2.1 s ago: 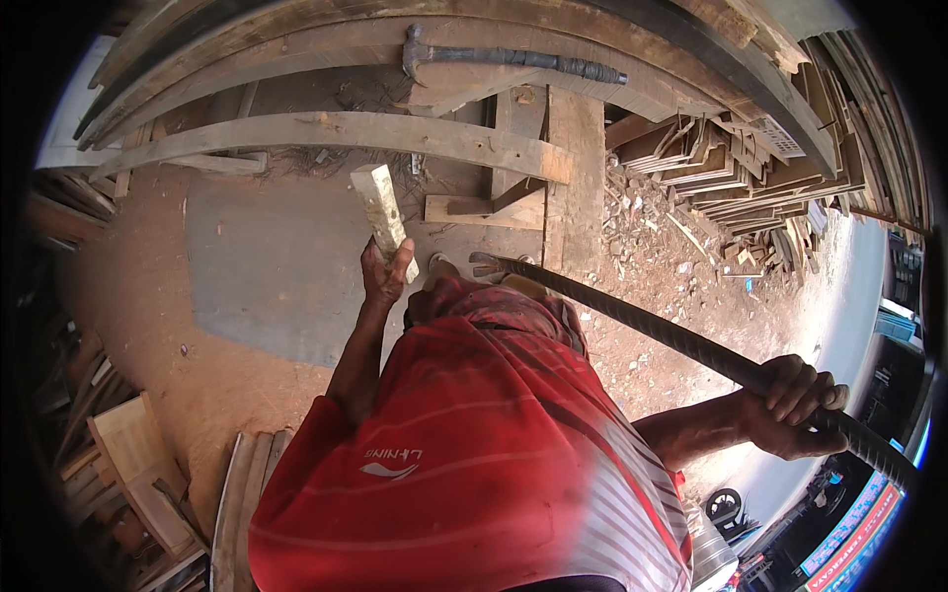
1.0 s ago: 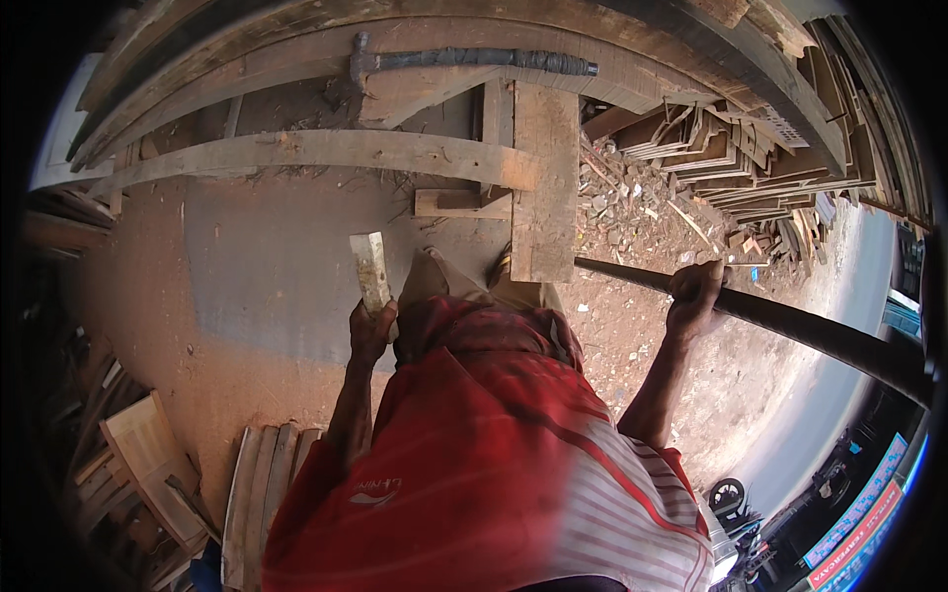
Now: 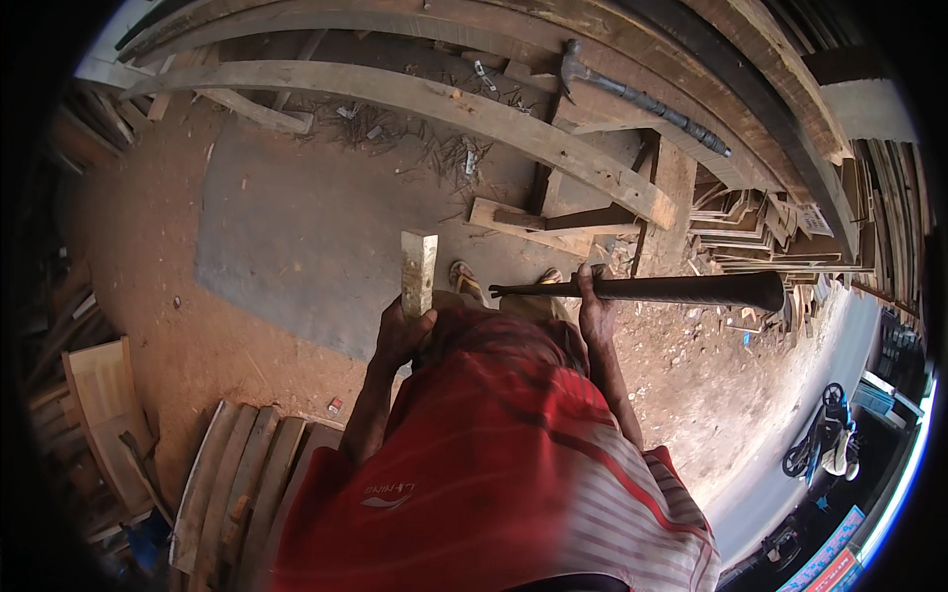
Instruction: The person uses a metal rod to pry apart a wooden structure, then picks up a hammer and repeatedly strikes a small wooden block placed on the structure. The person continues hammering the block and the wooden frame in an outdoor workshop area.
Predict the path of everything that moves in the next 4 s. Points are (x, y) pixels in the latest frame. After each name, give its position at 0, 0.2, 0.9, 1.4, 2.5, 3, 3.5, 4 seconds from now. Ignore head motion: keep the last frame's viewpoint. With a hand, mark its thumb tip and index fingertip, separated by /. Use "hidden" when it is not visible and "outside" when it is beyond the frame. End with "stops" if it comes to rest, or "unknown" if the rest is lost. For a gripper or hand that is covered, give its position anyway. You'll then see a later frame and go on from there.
dark metal crowbar: (615, 289) (591, 262) (580, 259) (589, 269) (584, 237) (593, 207) (600, 166) (594, 164)
small pale wooden block: (418, 278) (390, 290) (453, 192) (551, 79) (534, 8) outside (524, 17) (474, 39)
long wooden plank with nails: (407, 92) (407, 92) (407, 92) (595, 103) (601, 49) (607, 18) (606, 48) (528, 50)
left hand: (433, 313)/(426, 295) (411, 323)/(406, 303) (472, 207)/(478, 189) (583, 75)/(559, 70) outside/(554, 13) outside outside/(542, 11) (486, 32)/(510, 49)
right hand: (585, 268)/(583, 283) (558, 243)/(561, 258) (613, 247)/(612, 249) (648, 268)/(648, 254) (631, 216)/(630, 221) (641, 192)/(633, 207) (632, 173)/(634, 186) (596, 193)/(593, 205)

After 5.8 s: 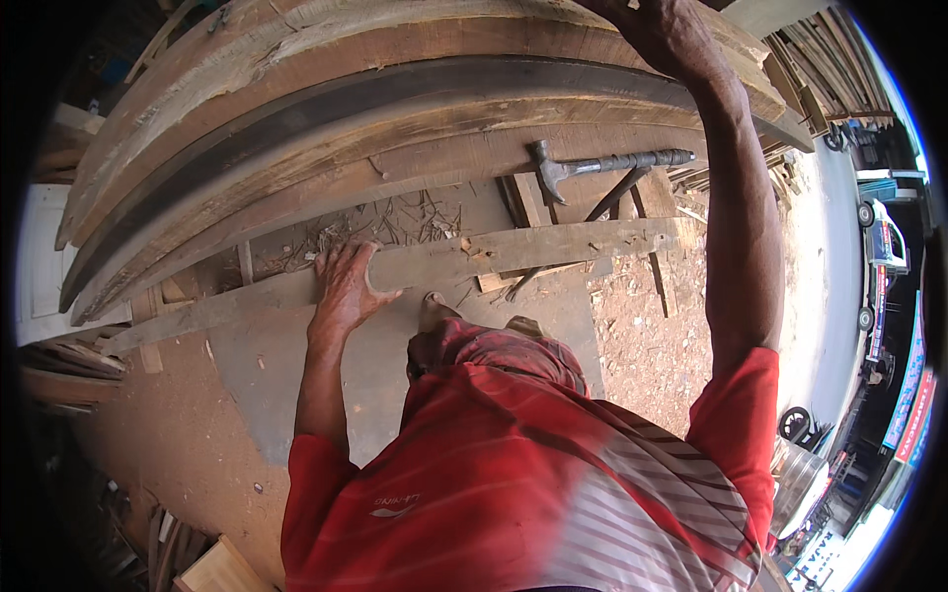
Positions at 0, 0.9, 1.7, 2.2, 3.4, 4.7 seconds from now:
claw hammer with wrapped handle: (610, 163) (607, 164) (695, 312) (705, 363) (637, 324) (713, 358)
long wooden plank with nails: (388, 269) (409, 268) (456, 286) stops
left hand: (394, 294)/(377, 245) (410, 290)/(405, 244) (421, 318)/(421, 262) (424, 323)/(424, 271) (421, 317)/(415, 276) (425, 315)/(420, 278)
right hand: outside (604, 153)/(594, 136) (710, 335)/(689, 306) (692, 380)/(672, 361) (646, 346)/(649, 353) (723, 374)/(708, 351)

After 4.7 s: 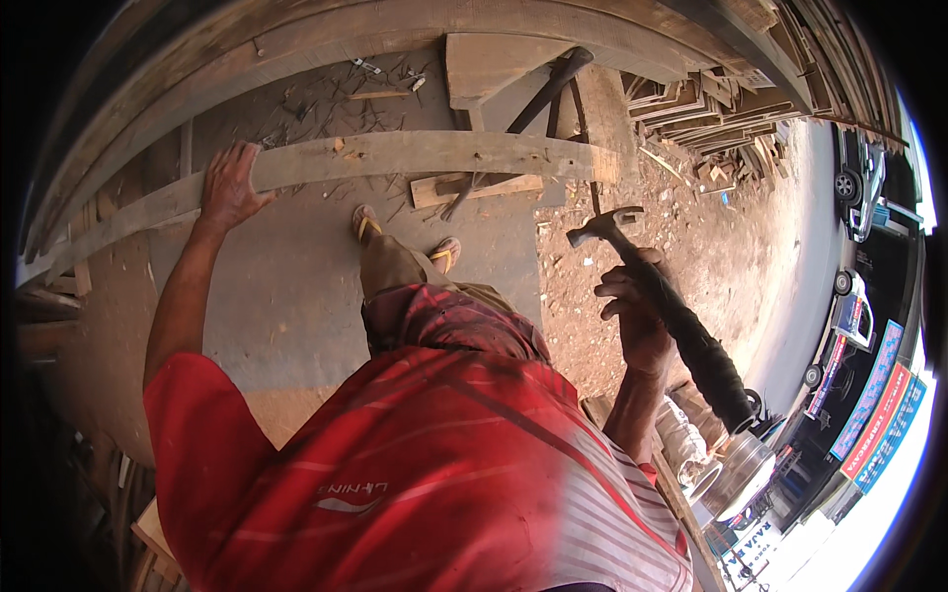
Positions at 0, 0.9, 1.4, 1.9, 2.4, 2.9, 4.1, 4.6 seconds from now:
claw hammer with wrapped handle: (655, 289) (595, 142) (437, 108) (547, 273) (557, 277) (559, 287) (648, 309) (627, 335)
left hand: (264, 192)/(256, 148) (260, 200)/(249, 157) (252, 202)/(237, 161) (254, 208)/(248, 152) (260, 196)/(249, 150) (263, 202)/(252, 156) (255, 194)/(241, 146) (264, 197)/(252, 148)
right hand: (656, 290)/(634, 254) (558, 71)/(580, 90) (374, 99)/(414, 83) (509, 307)/(523, 307) (517, 311)/(553, 250) (561, 266)/(573, 256) (602, 321)/(585, 289) (580, 338)/(571, 313)

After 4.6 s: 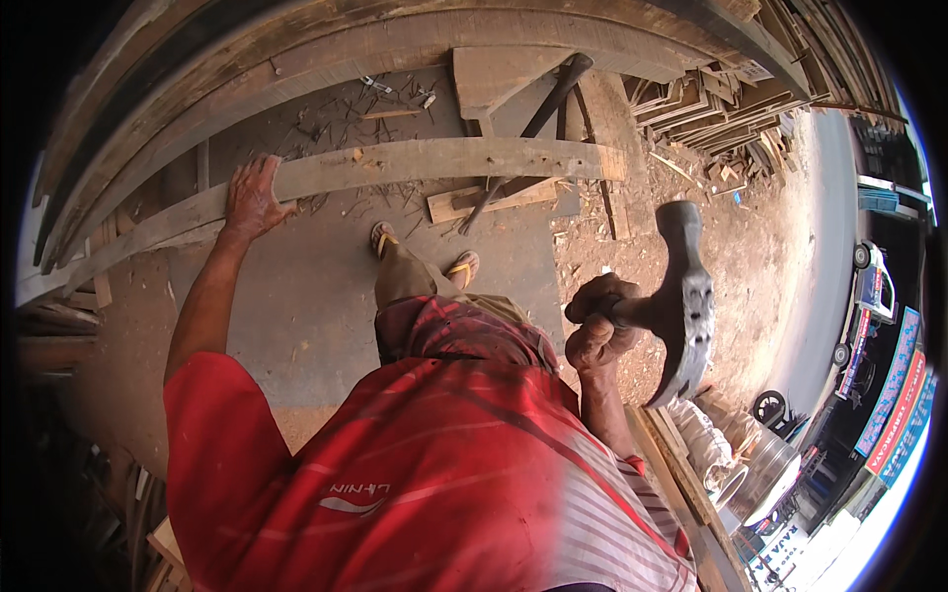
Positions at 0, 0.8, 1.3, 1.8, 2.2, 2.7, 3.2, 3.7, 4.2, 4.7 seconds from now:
claw hammer with wrapped handle: (637, 312) (567, 260) (655, 237) (640, 214) (546, 172) (485, 93) (314, 99) (401, 97) (530, 97) (508, 49)
long wooden plank with nails: (317, 173) (311, 177) (311, 169) (304, 175) (281, 178) (273, 175) (268, 176) (252, 192) (294, 183) (307, 167)
left hand: (289, 206)/(277, 160) (280, 205)/(266, 160) (281, 207)/(273, 159) (277, 205)/(265, 162) (267, 209)/(256, 162) (265, 200)/(255, 155) (263, 199)/(254, 157) (257, 214)/(214, 199) (242, 177)/(250, 211) (256, 155)/(251, 180)
right hand: (592, 316)/(583, 297) (552, 255)/(561, 271) (689, 274)/(652, 224) (634, 212)/(644, 191) (625, 106)/(585, 132) outside/(530, 41) (279, 83)/(312, 72) (384, 35)/(409, 40) (650, 49)/(591, 26) outside

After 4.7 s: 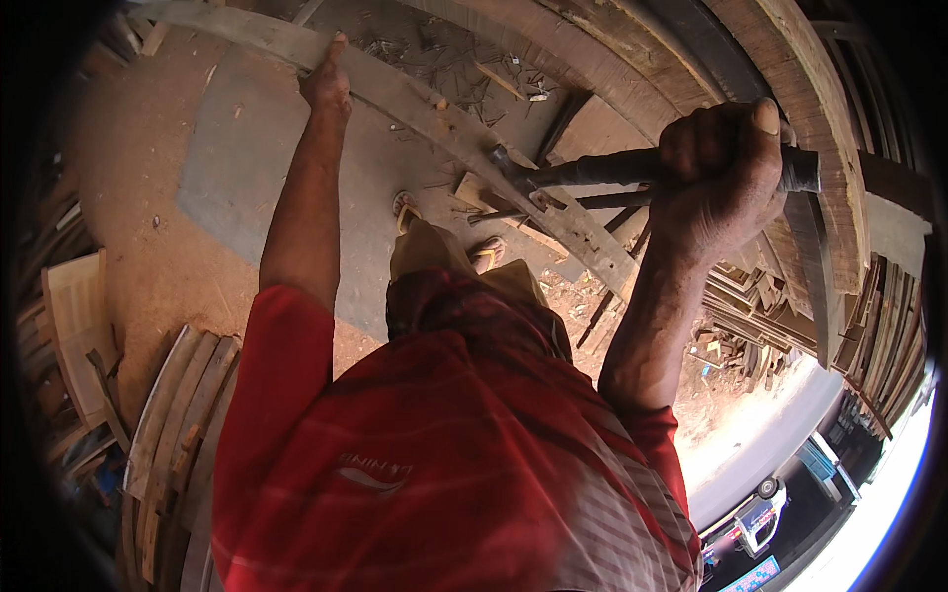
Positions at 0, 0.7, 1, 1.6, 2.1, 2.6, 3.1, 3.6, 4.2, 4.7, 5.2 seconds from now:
claw hammer with wrapped handle: (630, 167) (382, 251) (385, 305) (488, 378) (575, 321) (548, 303) (473, 283) (449, 255) (457, 260) (425, 273) (531, 293)
long wooden plank with nails: (378, 83) (343, 104) (355, 109) (349, 99) (371, 107) (375, 101) (390, 108) (374, 93) (378, 108) (375, 108) (393, 112)
left hand: (343, 38)/(324, 54) (297, 64)/(297, 77) (299, 69)/(300, 95) (333, 62)/(301, 109) (347, 63)/(294, 101) (334, 53)/(288, 86) (346, 66)/(296, 98) (331, 65)/(287, 99) (343, 70)/(303, 100) (348, 75)/(301, 105) (349, 64)/(302, 97)
right hand: (763, 118)/(724, 134) (365, 176)/(434, 191) (427, 340)/(465, 328) (509, 489)/(549, 351) (683, 369)/(665, 343) (620, 364)/(628, 337) (559, 362)/(573, 345) (489, 333)/(516, 309) (527, 187)/(548, 198) (454, 255)/(510, 231) (647, 323)/(634, 291)

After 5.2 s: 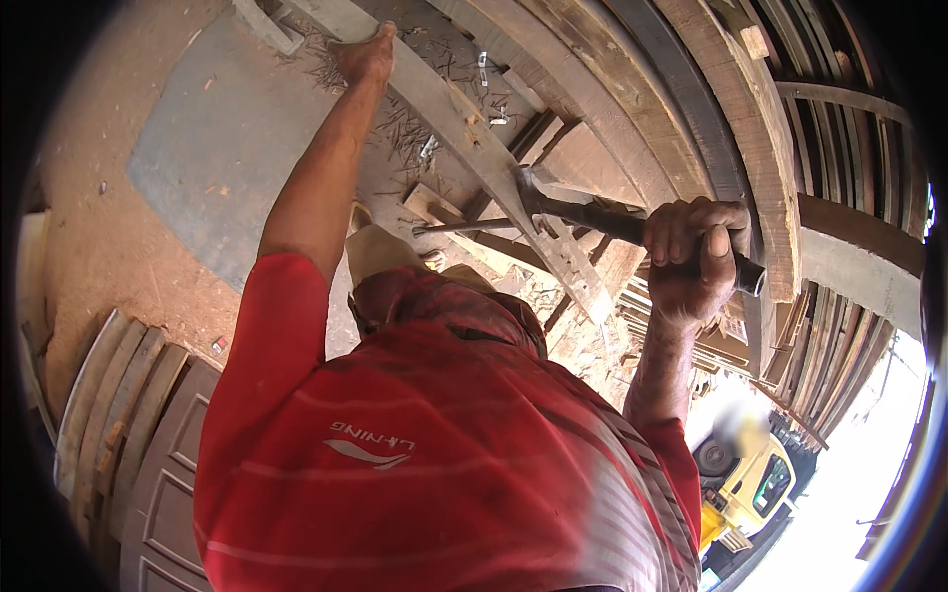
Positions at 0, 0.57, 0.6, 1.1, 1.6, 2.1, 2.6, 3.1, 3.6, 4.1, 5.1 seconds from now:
claw hammer with wrapped handle: (622, 226) (624, 308) (620, 264) (587, 264) (550, 296) (558, 235) (591, 198) (627, 64) (683, 42) (736, 109) (711, 46)
long wooden plank with nails: (418, 86) (434, 109) (436, 110) (438, 105) (431, 110) (425, 89) (421, 82) outside outside outside outside
left hand: (401, 27)/(334, 47) (410, 51)/(353, 64) (415, 56)/(357, 68) (409, 56)/(343, 72) (405, 55)/(330, 75) (387, 37)/(334, 60) (398, 22)/(338, 48) (347, 9)/outside outside outside outside
right hand: (719, 241)/(698, 229) (698, 306)/(669, 288) (693, 252)/(667, 248) (709, 290)/(676, 289) (631, 358)/(620, 343) (642, 219)/(625, 238) (663, 192)/(655, 186) (765, 109)/(743, 106) (796, 93)/(778, 94) (813, 118)/(790, 132) (792, 92)/(775, 84)

